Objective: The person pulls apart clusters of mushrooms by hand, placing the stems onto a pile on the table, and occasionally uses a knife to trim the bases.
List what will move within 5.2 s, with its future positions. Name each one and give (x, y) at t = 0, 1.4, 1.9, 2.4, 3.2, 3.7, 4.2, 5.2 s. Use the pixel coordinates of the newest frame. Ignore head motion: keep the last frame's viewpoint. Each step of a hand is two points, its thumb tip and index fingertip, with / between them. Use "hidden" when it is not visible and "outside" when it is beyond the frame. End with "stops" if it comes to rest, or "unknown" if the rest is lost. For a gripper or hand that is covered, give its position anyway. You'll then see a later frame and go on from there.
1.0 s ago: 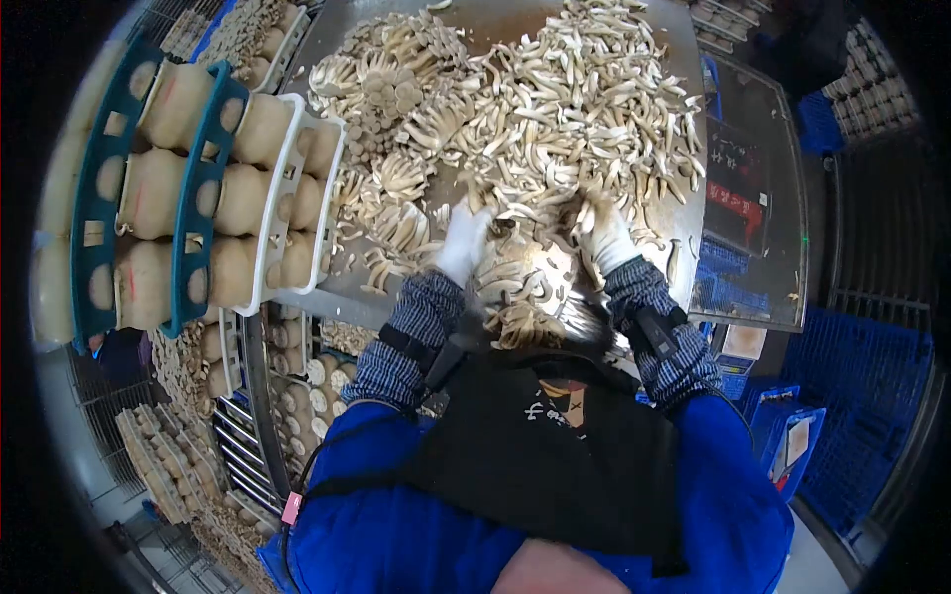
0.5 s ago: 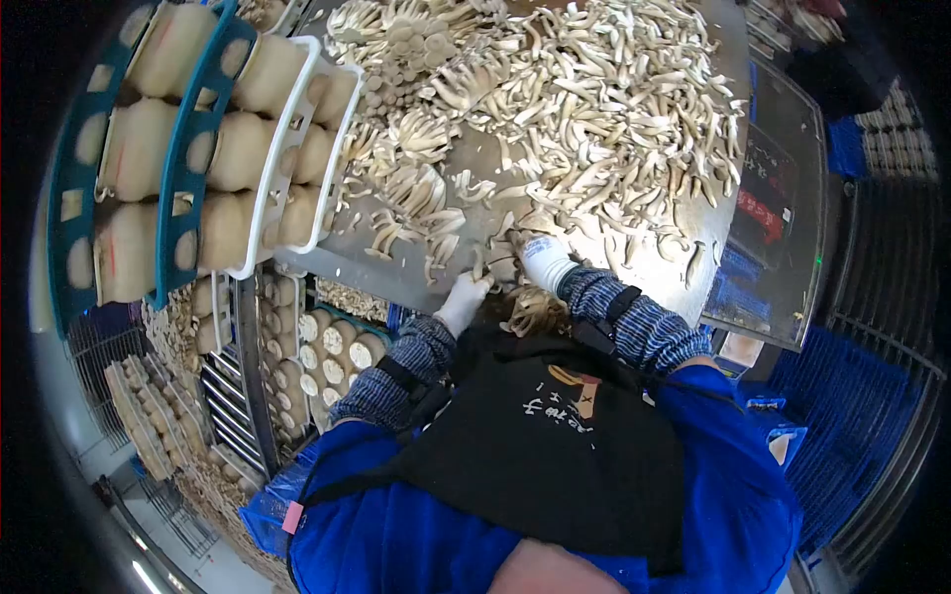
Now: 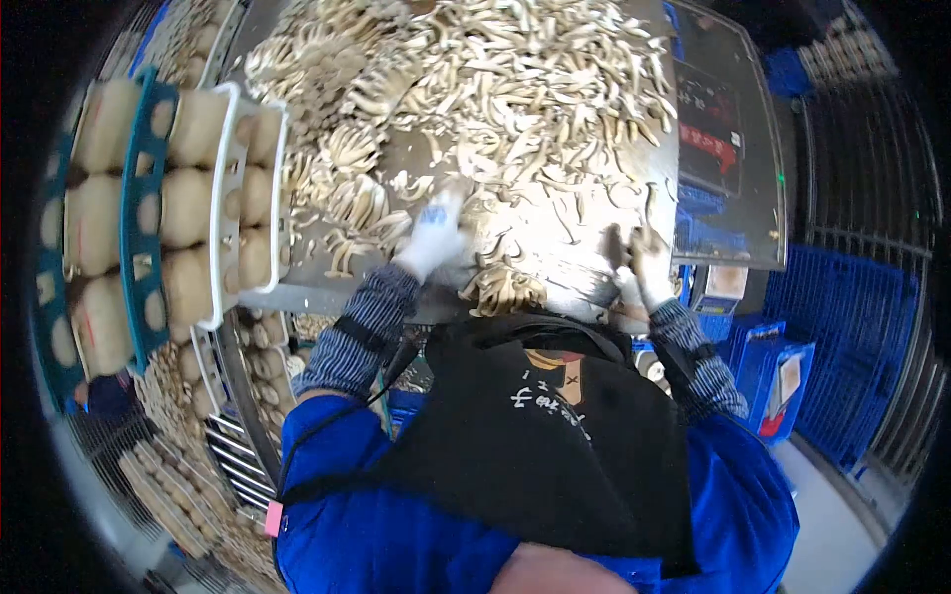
mushroom cluster: hidden hidden (519, 216) (498, 178) (482, 178) (547, 199) (548, 184) (509, 183)
bunch of loose mushroom stems: (502, 282) (509, 214) hidden hidden hidden hidden hidden hidden
left hand: (471, 229)/(463, 179) (460, 198)/(440, 183) (520, 237)/(509, 196) (481, 215)/(479, 170) (465, 183)/(476, 168) (553, 208)/(547, 170) (509, 163)/(546, 150) (505, 183)/(484, 159)
right hand: (634, 236)/(637, 223) (565, 220)/(558, 213) (700, 294)/(698, 293) (532, 214)/(533, 187) (533, 206)/(522, 189) (576, 227)/(579, 205) (642, 258)/(644, 243) (541, 210)/(559, 169)

